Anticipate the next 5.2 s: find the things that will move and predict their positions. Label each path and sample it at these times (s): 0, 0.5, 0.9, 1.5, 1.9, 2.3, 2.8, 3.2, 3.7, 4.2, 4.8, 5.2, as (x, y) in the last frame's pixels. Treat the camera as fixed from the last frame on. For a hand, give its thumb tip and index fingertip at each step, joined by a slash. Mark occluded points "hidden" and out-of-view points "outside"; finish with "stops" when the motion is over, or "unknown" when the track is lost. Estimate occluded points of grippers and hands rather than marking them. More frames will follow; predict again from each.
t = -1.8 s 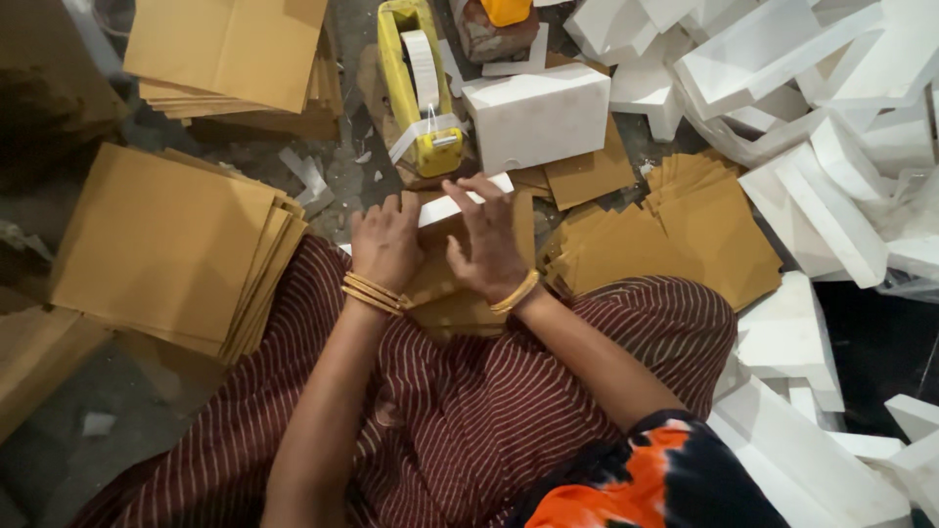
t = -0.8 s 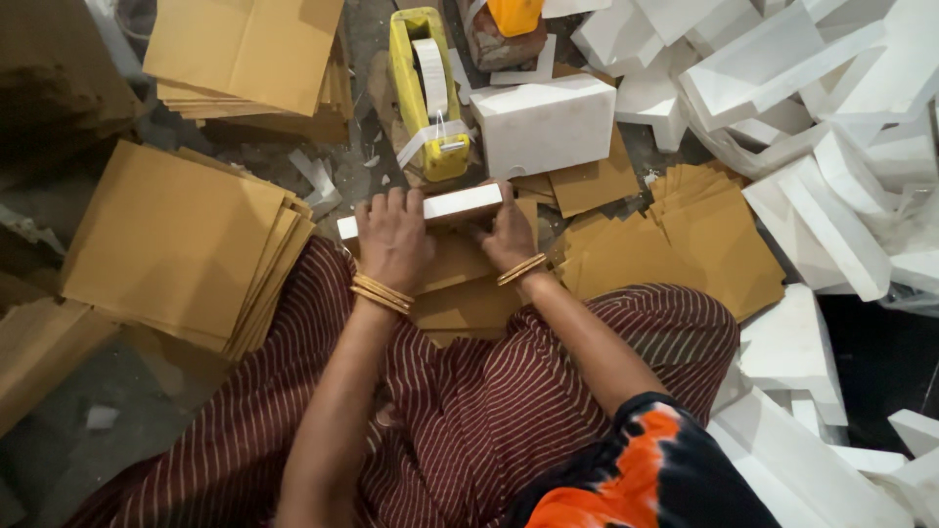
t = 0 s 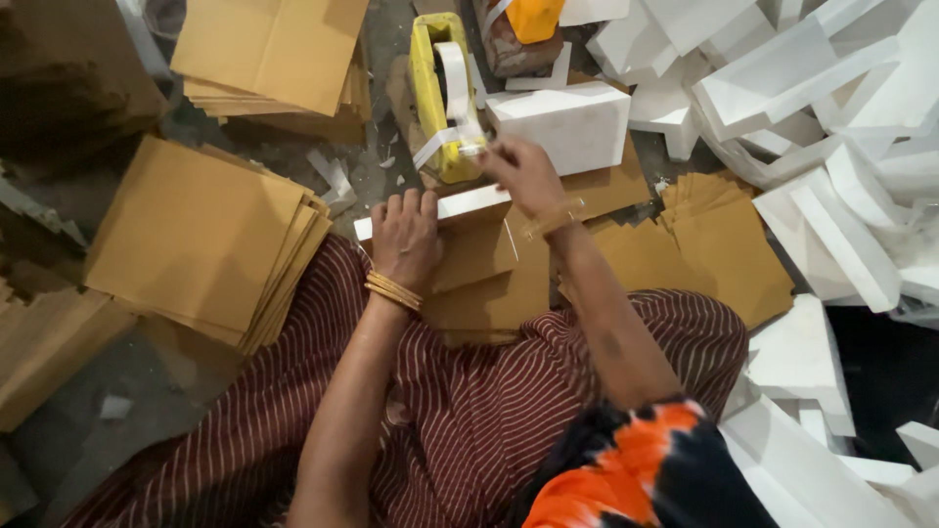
white foam corner piece lined with brown cardboard: (445, 232) (448, 233) (449, 233) (452, 241) (461, 250) (471, 246) (476, 244) (507, 224) (503, 222) (505, 228) (513, 249) (514, 254)
left hand: (431, 225)/(430, 201) (439, 228)/(434, 192) (439, 234)/(436, 199) (443, 234)/(447, 203) (450, 244)/(457, 213) (416, 237)/(428, 212) (435, 240)/(439, 210) (447, 214)/(453, 183) (466, 218)/(449, 196) (459, 237)/(451, 189) (449, 243)/(454, 218) (455, 245)/(456, 221)
right hand: (482, 160)/(482, 169) (495, 224)/(497, 224) (518, 194)/(506, 172) (489, 199)/(483, 198) (516, 198)/(513, 187) (530, 239)/(521, 209) (466, 136)/(465, 142) (472, 237)/(467, 232) (465, 240)/(459, 235) (480, 188)/(487, 176) (476, 210)/(487, 205) (483, 208)/(496, 188)

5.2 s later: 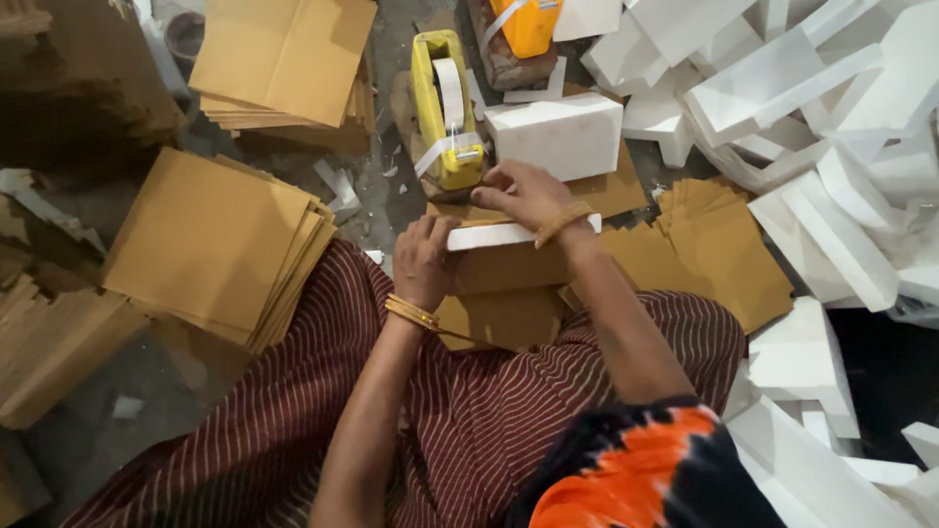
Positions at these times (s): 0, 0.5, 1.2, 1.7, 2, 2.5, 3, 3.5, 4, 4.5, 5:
white foam corner piece lined with brown cardboard: (514, 252) (496, 187) (439, 228) (438, 228) (439, 229) (439, 232) (439, 231) (451, 255) (452, 250) (473, 226) (510, 218)
left hand: (456, 245)/(457, 221) (461, 231)/(439, 205) (435, 215)/(440, 176) (434, 211)/(437, 182) (436, 213)/(439, 183) (433, 216)/(440, 187) (435, 217)/(443, 187) (458, 255)/(470, 231) (451, 239)/(460, 209) (417, 230)/(423, 194) (454, 215)/(453, 181)
right hand: (484, 208)/(496, 189) (531, 213)/(545, 194) (515, 193)/(519, 188) (483, 197)/(482, 202) (488, 224)/(488, 225) (505, 200)/(497, 176) (469, 170)/(470, 185) (499, 223)/(497, 199) (501, 247)/(496, 212) (475, 134)/(473, 133) (469, 231)/(465, 229)

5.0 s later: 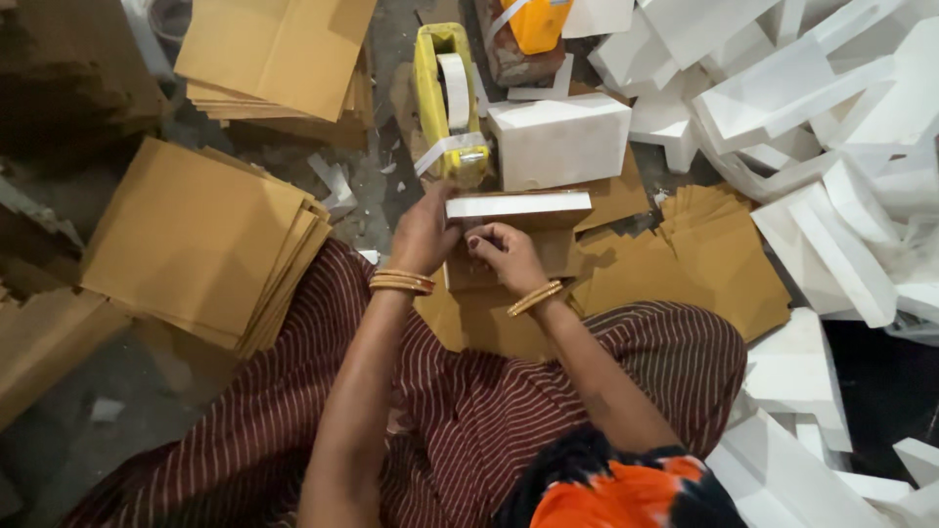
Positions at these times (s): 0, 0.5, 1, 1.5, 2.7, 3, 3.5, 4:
white foam corner piece lined with brown cardboard: (514, 229) (512, 226) (512, 228) (513, 251) (516, 257) (516, 256) (551, 198) hidden
left hand: (457, 225)/(456, 191) (469, 227)/(456, 201) (458, 238)/(452, 193) (444, 249)/(455, 220) (477, 258)/(486, 210) (484, 265)/(492, 200) (475, 315)/(456, 280) (477, 313)/(468, 269)
right hand: (472, 240)/(467, 238) (471, 245)/(467, 241) (470, 182)/(479, 182) (471, 213)/(477, 211) (529, 261)/(506, 229) (539, 272)/(519, 224) (575, 253)/(574, 235) (404, 366)/(384, 351)

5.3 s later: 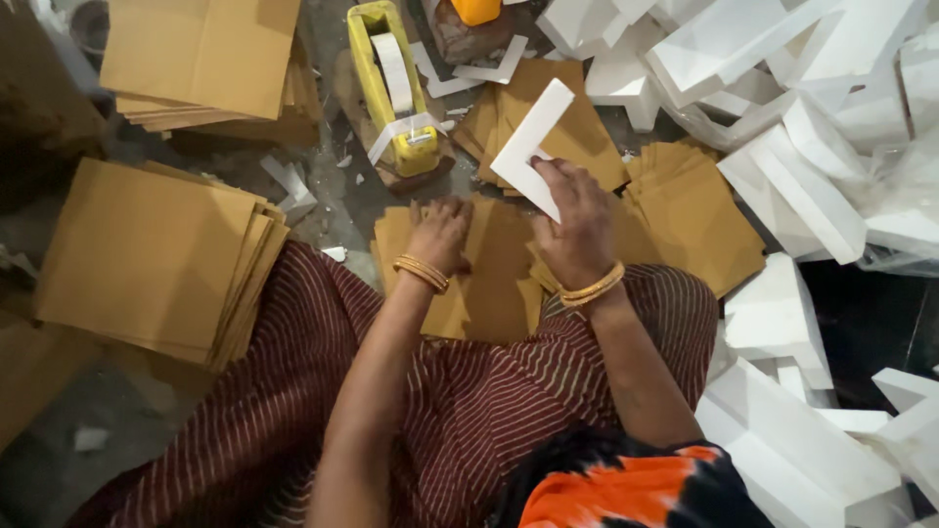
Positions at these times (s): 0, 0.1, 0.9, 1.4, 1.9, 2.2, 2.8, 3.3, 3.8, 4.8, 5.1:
white L-shaped foam piece: (524, 151) (520, 150) (469, 232) (466, 251) (438, 260) (440, 253) (444, 245) (448, 238) stops
stack of brown cardboard sheets: (693, 214) (693, 214) (693, 214) (693, 214) (693, 214) (693, 214) (693, 214) (688, 208) (683, 213) (575, 96) (529, 123)
creased brown cardboard sheet: (433, 271) (426, 269) (423, 238) (438, 226) (417, 222) (432, 212) (449, 300) (455, 293) (455, 294) (457, 296) (462, 292)
clear plastic sheet: (892, 205) (892, 205) (892, 205) (892, 205) (892, 205) (892, 205) (892, 205) (892, 205) (892, 205) (796, 54) (742, 137)
left hand: (468, 273)/(464, 199) (461, 275)/(456, 200) (374, 232)/(377, 203) (418, 240)/(390, 226) (419, 260)/(416, 233) (422, 246)/(421, 216) (416, 235)/(404, 208) stops
right hand: (545, 210)/(542, 158) (539, 214)/(534, 161) (455, 331)/(440, 280) (397, 340)/(423, 307) (415, 319)/(412, 293) (471, 238)/(485, 185) (604, 206)/(618, 178) (704, 240)/(736, 223) (698, 241)/(717, 228) (611, 120)/(620, 102) (553, 136)/(580, 89)

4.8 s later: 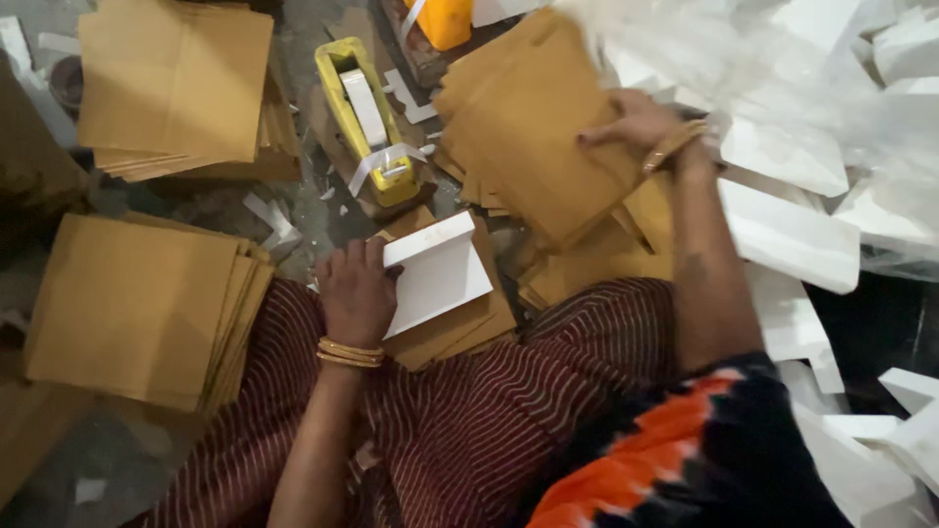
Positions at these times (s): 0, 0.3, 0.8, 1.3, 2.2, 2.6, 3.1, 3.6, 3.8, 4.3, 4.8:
white L-shaped foam piece: (423, 273) (425, 272) (423, 274) (422, 275) (423, 278) (422, 274) (421, 275) (420, 271) (420, 270) (396, 264) (390, 266)
stack of brown cardboard sheets: (533, 129) (497, 157) (499, 168) stops
brown cardboard sheet: hidden hidden hidden hidden (518, 165) (509, 155) (509, 159) (524, 145) (505, 146) (404, 327) (397, 313)
clear plastic sheet: (748, 73) (707, 151) (747, 146) (754, 164) (855, 173) (768, 185) stops
right hand: (580, 141)/(590, 121) (527, 157)/(550, 110) (675, 58)/(688, 45) (670, 106)/(678, 99) (680, 174)/(705, 131) (520, 174)/(564, 136) (517, 171)/(551, 111) (524, 143)/(533, 105) (568, 105)/(587, 81) (443, 300)/(421, 291) (418, 281)/(388, 246)

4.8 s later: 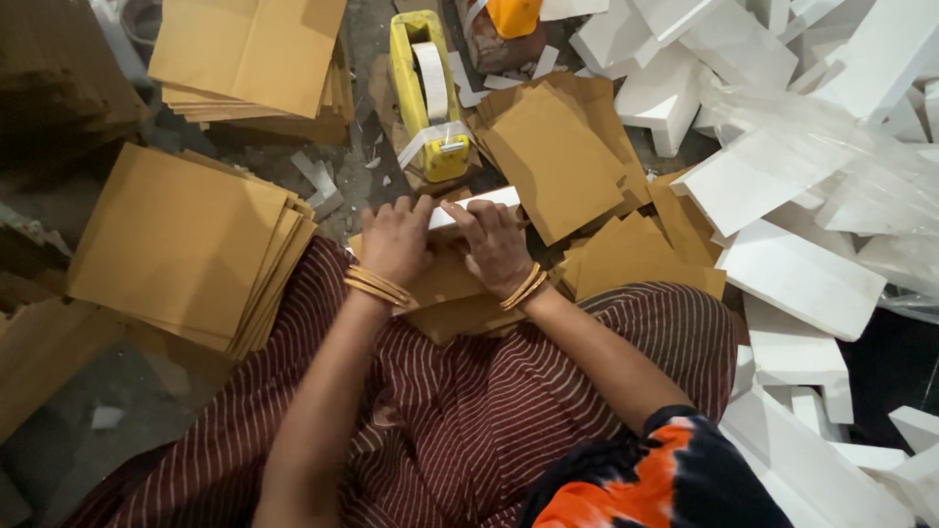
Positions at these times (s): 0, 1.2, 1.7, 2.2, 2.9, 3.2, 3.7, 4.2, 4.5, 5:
white L-shaped foam piece: (443, 227) (424, 230) (419, 231) (420, 231) (422, 232) (422, 238) (451, 256) (443, 241) stops
brown cardboard sheet: (448, 270) (442, 259) (442, 260) (441, 261) (441, 263) (445, 266) (467, 284) (456, 275) stops
left hand: (431, 249)/(427, 206) (412, 234)/(410, 212) (414, 234)/(410, 210) (413, 232)/(408, 196) (409, 230)/(411, 196) (411, 232)/(412, 200) (438, 255)/(447, 230) (429, 238)/(439, 216) (384, 253)/(393, 221) (391, 257)/(397, 220)
right hand: (467, 245)/(449, 204) (474, 234)/(476, 187) (446, 137)/(447, 147) (470, 235)/(466, 234) (488, 185)/(484, 176) (452, 181)/(447, 186) (501, 222)/(498, 199) (480, 247)/(483, 222) (508, 241)/(502, 217) (448, 149)/(450, 152)

